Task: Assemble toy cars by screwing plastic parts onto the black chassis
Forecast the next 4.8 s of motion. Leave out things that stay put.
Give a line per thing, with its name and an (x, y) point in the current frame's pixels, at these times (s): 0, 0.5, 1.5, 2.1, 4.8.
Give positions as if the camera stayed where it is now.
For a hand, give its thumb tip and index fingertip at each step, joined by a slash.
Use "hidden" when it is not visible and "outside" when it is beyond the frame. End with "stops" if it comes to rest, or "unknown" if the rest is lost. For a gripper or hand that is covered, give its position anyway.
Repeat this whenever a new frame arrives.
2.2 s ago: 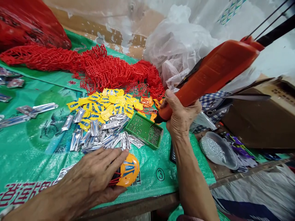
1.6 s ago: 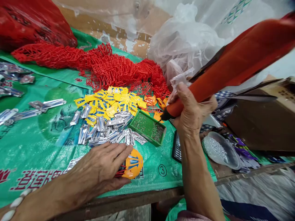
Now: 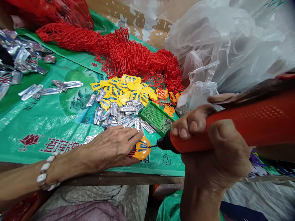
orange and black toy car: (134, 148) (134, 147) (127, 150) (127, 150) (134, 147)
left hand: (137, 156)/(140, 140) (139, 153)/(145, 144) (145, 125)/(134, 132) (137, 121)/(130, 125) (131, 153)/(140, 147)

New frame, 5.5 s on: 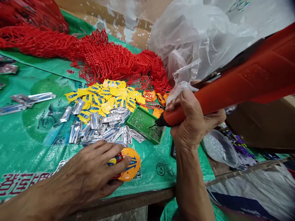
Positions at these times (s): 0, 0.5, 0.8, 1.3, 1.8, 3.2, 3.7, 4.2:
red electric screwdriver: (235, 80) (230, 76) (228, 74) (246, 59) (234, 72) (231, 158) (227, 150) (233, 58)
orange and black toy car: (119, 165) (118, 165) (117, 166) (118, 166) (118, 165) (117, 168) (117, 167) (112, 173)
left hand: (116, 170)/(129, 164) (117, 170)/(129, 163) (116, 170)/(128, 163) (115, 168)/(126, 162) (116, 170)/(129, 163) (122, 174)/(128, 159) (124, 176)/(129, 158) (109, 178)/(125, 150)
right hand: (182, 89)/(188, 94) (173, 89)/(179, 95) (167, 90)/(175, 99) (182, 81)/(191, 89) (178, 87)/(187, 92) unknown

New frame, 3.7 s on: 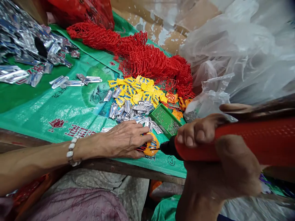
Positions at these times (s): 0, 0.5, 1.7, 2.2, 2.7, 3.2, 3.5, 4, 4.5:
red electric screwdriver: (249, 138) (271, 78) (258, 69) stops
orange and black toy car: (143, 143) (140, 145) (129, 146) (132, 146) stops
silver plastic side panel: hidden hidden hidden (148, 123) (142, 143) (134, 151) (149, 150) (143, 144) (137, 147)
left hand: (143, 154)/(149, 142) (132, 151)/(148, 134) (124, 151)/(133, 134) (125, 150)/(133, 138) (124, 149)/(133, 139) (127, 150)/(133, 142) (130, 152)/(133, 142) stops
right hand: (223, 124)/(217, 126) (216, 93)/(238, 82) (139, 141)/(137, 129) (145, 127)/(145, 124) (151, 142)/(153, 138) (149, 162)/(142, 159) (151, 155)/(147, 149) (142, 157)/(136, 145) (144, 156)/(136, 144)

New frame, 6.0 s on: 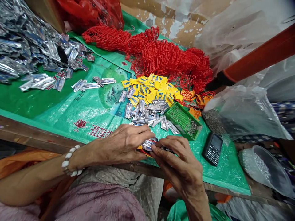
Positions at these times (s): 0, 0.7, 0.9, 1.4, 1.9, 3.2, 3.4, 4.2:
red electric screwdriver: (258, 58) (258, 58) (258, 58) (258, 58) (258, 58) outside outside outside
orange and black toy car: (150, 147) (151, 148) (153, 148) (154, 148) (154, 146) (163, 145) stops
silver plastic side panel: (149, 145) (153, 146) (153, 146) (153, 145) (154, 145) (163, 144) stops
left hand: (149, 153)/(151, 143) (154, 149)/(156, 141) (155, 148)/(156, 142) (153, 148)/(153, 142) (154, 148)/(153, 145) (164, 144)/(161, 136) (166, 145)/(162, 135) (161, 146)/(162, 137)
right hand: (157, 152)/(151, 150) (155, 152)/(156, 144) (154, 152)/(156, 142) (156, 152)/(156, 144) (156, 154)/(156, 143) (271, 75)/(277, 79) (265, 73)/(270, 77) (245, 77)/(255, 79)

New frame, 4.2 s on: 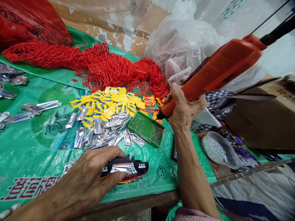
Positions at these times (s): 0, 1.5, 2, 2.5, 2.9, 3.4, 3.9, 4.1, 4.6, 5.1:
red electric screwdriver: (212, 74) hidden hidden (233, 85) (225, 88) (215, 89) hidden hidden hidden hidden
orange and black toy car: (124, 169) (128, 167) (127, 166) (126, 169) (126, 169) (126, 168) (130, 165) stops
silver plastic side panel: (124, 168) (127, 165) (126, 165) (125, 167) (125, 167) (125, 166) (128, 165) stops
left hand: (119, 172)/(123, 158) (124, 167)/(128, 160) (126, 166)/(127, 158) (126, 169)/(126, 160) (125, 168)/(126, 160) (126, 167)/(126, 161) (126, 169)/(128, 159) (129, 170)/(127, 162) (129, 171)/(126, 162) (128, 171)/(124, 167)

